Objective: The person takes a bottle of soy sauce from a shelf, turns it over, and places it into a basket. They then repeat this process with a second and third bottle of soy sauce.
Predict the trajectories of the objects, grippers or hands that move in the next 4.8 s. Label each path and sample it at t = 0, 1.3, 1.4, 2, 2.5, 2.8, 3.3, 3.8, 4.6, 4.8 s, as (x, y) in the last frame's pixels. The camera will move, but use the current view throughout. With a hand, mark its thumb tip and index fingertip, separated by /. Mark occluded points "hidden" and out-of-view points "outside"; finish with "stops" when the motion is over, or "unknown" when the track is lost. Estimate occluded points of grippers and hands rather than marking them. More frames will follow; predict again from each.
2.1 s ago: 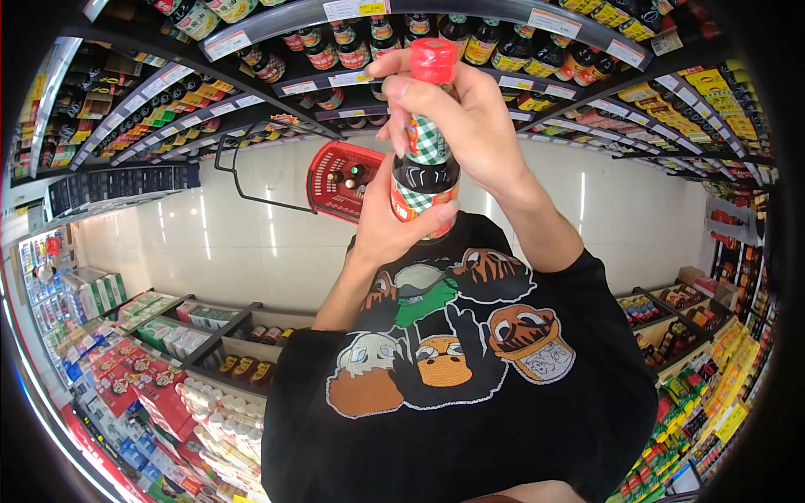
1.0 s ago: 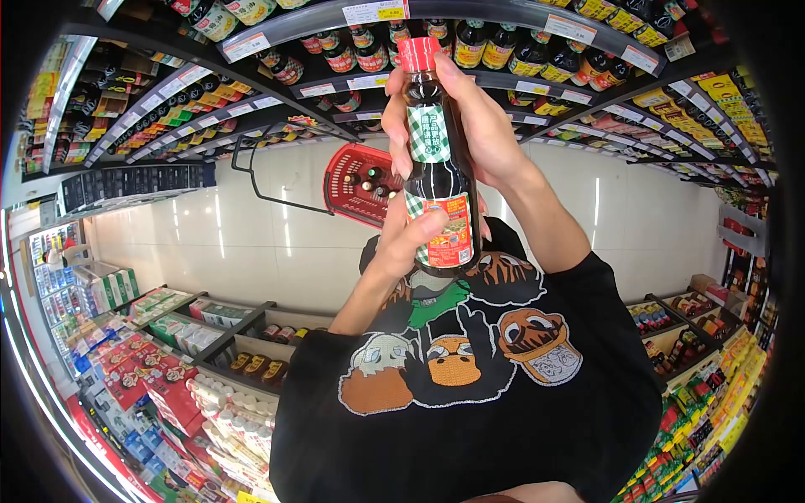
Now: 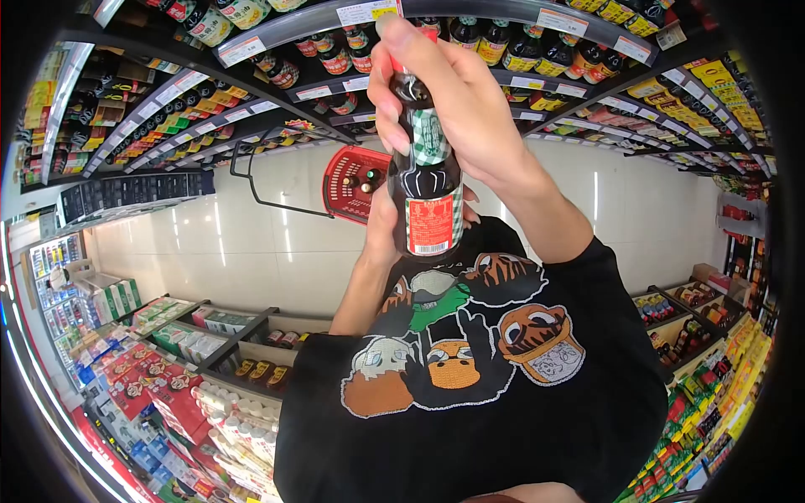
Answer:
soy sauce bottle with red cap and green checkered label: (424, 161) (433, 171) (434, 172) (439, 177) (462, 189) (497, 183) (560, 189) (583, 207) (575, 218) (574, 221)
left hand: (370, 197)/(450, 169) (381, 212)/(476, 207) (382, 212)/(476, 205) (400, 216)/(477, 198) (385, 207)/(501, 237) (404, 203)/(521, 211) (500, 215)/(560, 221) (542, 233)/(576, 229) (524, 238)/(535, 216) (560, 254)/(526, 195)
right hand: (393, 27)/(373, 84) (408, 8)/(378, 82) (407, 11)/(379, 85) (417, 18)/(392, 94) (464, 32)/(434, 88) (521, 20)/(492, 80) (600, 44)/(575, 103) (619, 72)/(599, 130) (633, 108)/(616, 154) (620, 123)/(587, 163)

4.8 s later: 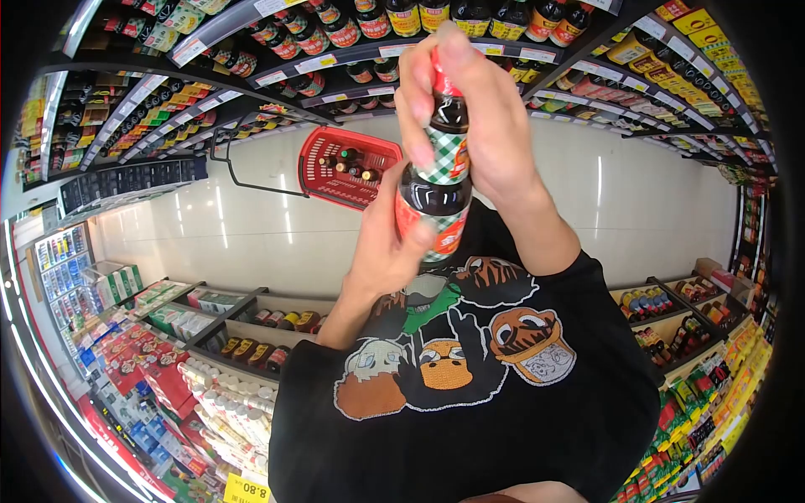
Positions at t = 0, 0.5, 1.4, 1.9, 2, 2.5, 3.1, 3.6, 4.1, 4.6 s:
soy sauce bottle with red cap and green checkered label: (439, 176) (414, 170) (335, 232) (315, 226) (324, 215) (358, 169) (372, 164) (381, 163) stops
left hand: (434, 221)/(413, 155) (393, 194)/(427, 181) (347, 259)/(343, 227) (326, 256)/(325, 221) (334, 241)/(333, 208) (372, 189)/(358, 170) (377, 196)/(375, 194) (388, 200)/(378, 185) (388, 193)/(380, 183) (386, 193)/(382, 183)
right hand: (452, 28)/(423, 94) (397, 51)/(358, 83) (333, 192)/(332, 186) (317, 221)/(316, 205) (329, 210)/(328, 196) (367, 175)/(367, 166) (376, 167)/(381, 161) (382, 167)/(384, 161) stops

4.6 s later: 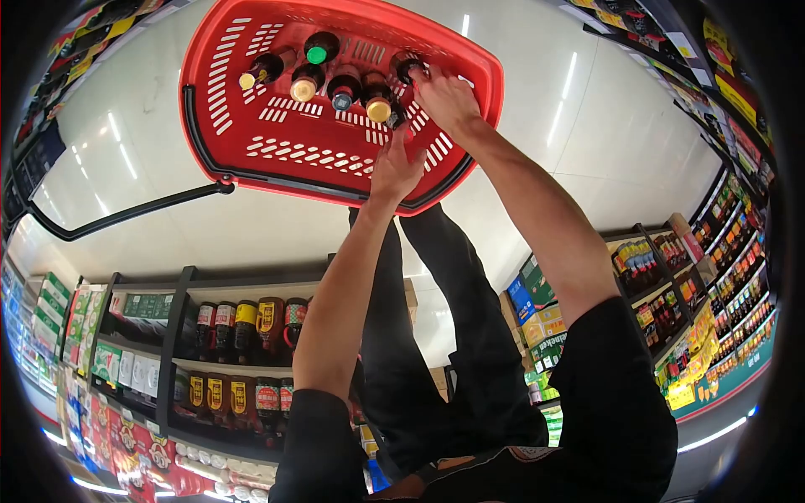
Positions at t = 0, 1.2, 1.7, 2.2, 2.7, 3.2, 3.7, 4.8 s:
left hand: (423, 151)/(405, 121) (426, 145)/(403, 121) (419, 151)/(398, 120) (419, 174)/(401, 136) (406, 220)/(399, 196) (470, 491)/(474, 477) outside unknown
right hand: (419, 91)/(418, 73) (417, 110)/(418, 85) (421, 92)/(420, 72) (424, 99)/(423, 74) (449, 108)/(444, 82) (554, 426)/(552, 403) outside unknown

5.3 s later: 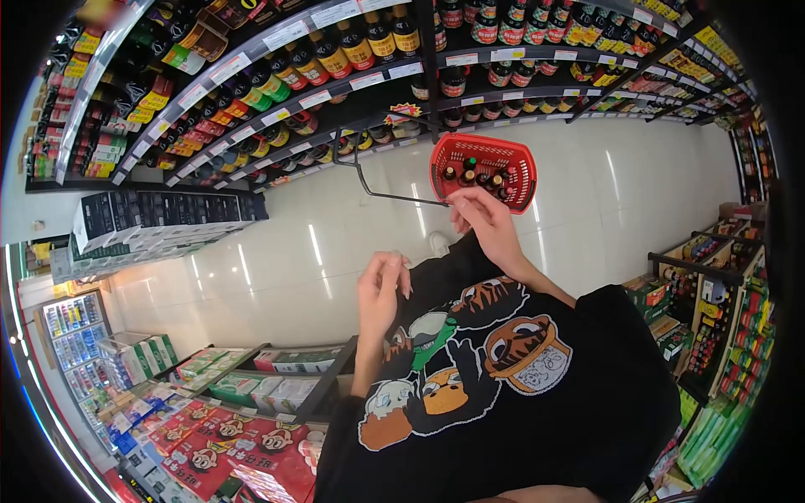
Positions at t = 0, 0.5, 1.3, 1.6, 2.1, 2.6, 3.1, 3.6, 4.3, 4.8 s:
soy sauce bottle with gold neck and yellow-red label: (380, 38) (380, 38) (358, 53) (360, 55) (360, 54) (366, 55) (369, 72) (393, 106) (423, 113) (423, 124)
left hand: (394, 257)/(407, 264) (406, 230)/(414, 230) (404, 164)/(409, 165) (376, 135)/(388, 138) (364, 159)/(377, 163) (349, 159)/(362, 164) (336, 166)/(351, 170) (324, 102)/(364, 98) (378, 96)/(430, 104) (386, 103)/(409, 99)
right hand: (461, 203)/(451, 200) (425, 176)/(418, 151) (347, 41)/(354, 21) (335, 35)/(349, 27) (330, 30)/(349, 21) (343, 47)/(347, 44) (333, 54)/(343, 52) (323, 39)/(331, 44) (439, 39)/(386, 53) (432, 63)/(403, 68)

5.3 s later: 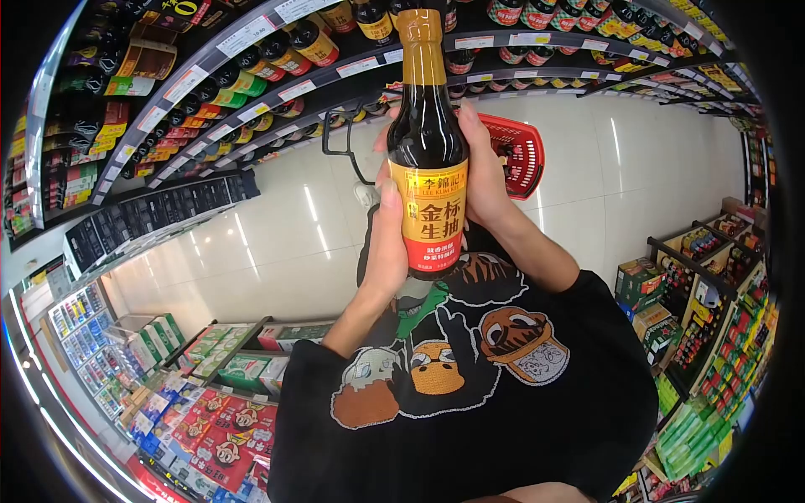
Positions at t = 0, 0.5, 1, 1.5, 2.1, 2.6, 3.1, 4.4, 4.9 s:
soy sauce bottle with gold neck and yellow-red label: (429, 158) (434, 154) (435, 151) (431, 152) (443, 151) (450, 159) (458, 154) (446, 161) (447, 153)
left hand: (382, 185)/(405, 153) (383, 182)/(414, 148) (388, 182)/(425, 156) (392, 177)/(436, 172) (378, 198)/(479, 205) (464, 253)/(455, 216) (436, 256)/(472, 203) (450, 254)/(475, 220) (456, 248)/(476, 217)
right hand: (446, 111)/(397, 118) (455, 107)/(419, 103) (465, 100)/(416, 102) (461, 99)/(410, 108) (481, 82)/(402, 97) (538, 94)/(415, 82) (494, 72)/(430, 93) (475, 72)/(407, 100) (477, 68)/(408, 92)

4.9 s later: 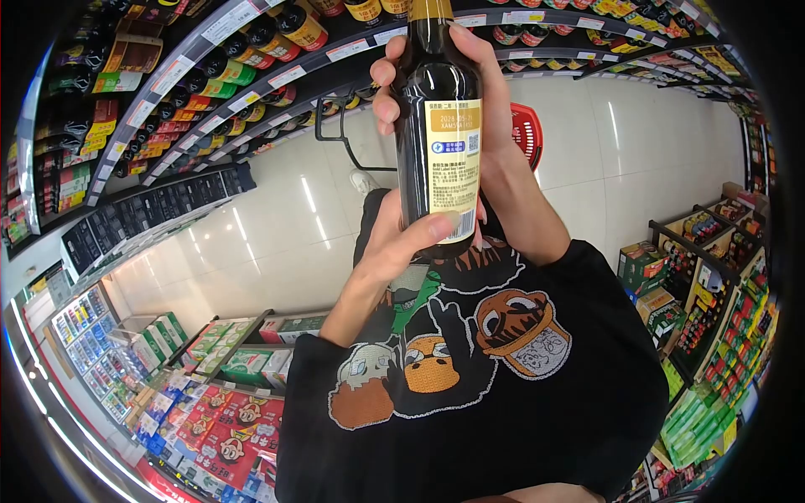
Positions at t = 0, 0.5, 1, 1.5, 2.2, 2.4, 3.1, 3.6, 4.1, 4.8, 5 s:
soy sauce bottle with gold neck and yellow-red label: (438, 118) (440, 113) (423, 100) (449, 106) (452, 108) (452, 110) (445, 114) (443, 114) (445, 115) (418, 108) (412, 102)
left hand: (452, 219)/(473, 189) (452, 210)/(473, 190) (449, 196)/(440, 166) (451, 213)/(430, 166) (478, 229)/(470, 196) (481, 242)/(470, 205) (479, 240)/(466, 202) (477, 239)/(469, 203) (479, 237)/(467, 208) (457, 217)/(396, 135) (453, 185)/(379, 124)
right hand: (465, 29)/(392, 56) (467, 28)/(397, 52) (457, 22)/(385, 28) (477, 17)/(420, 22) (477, 21)/(431, 28) (482, 23)/(435, 29) (465, 20)/(416, 29) (457, 22)/(411, 29) (460, 24)/(415, 33) (428, 38)/(380, 60) (420, 39)/(379, 51)

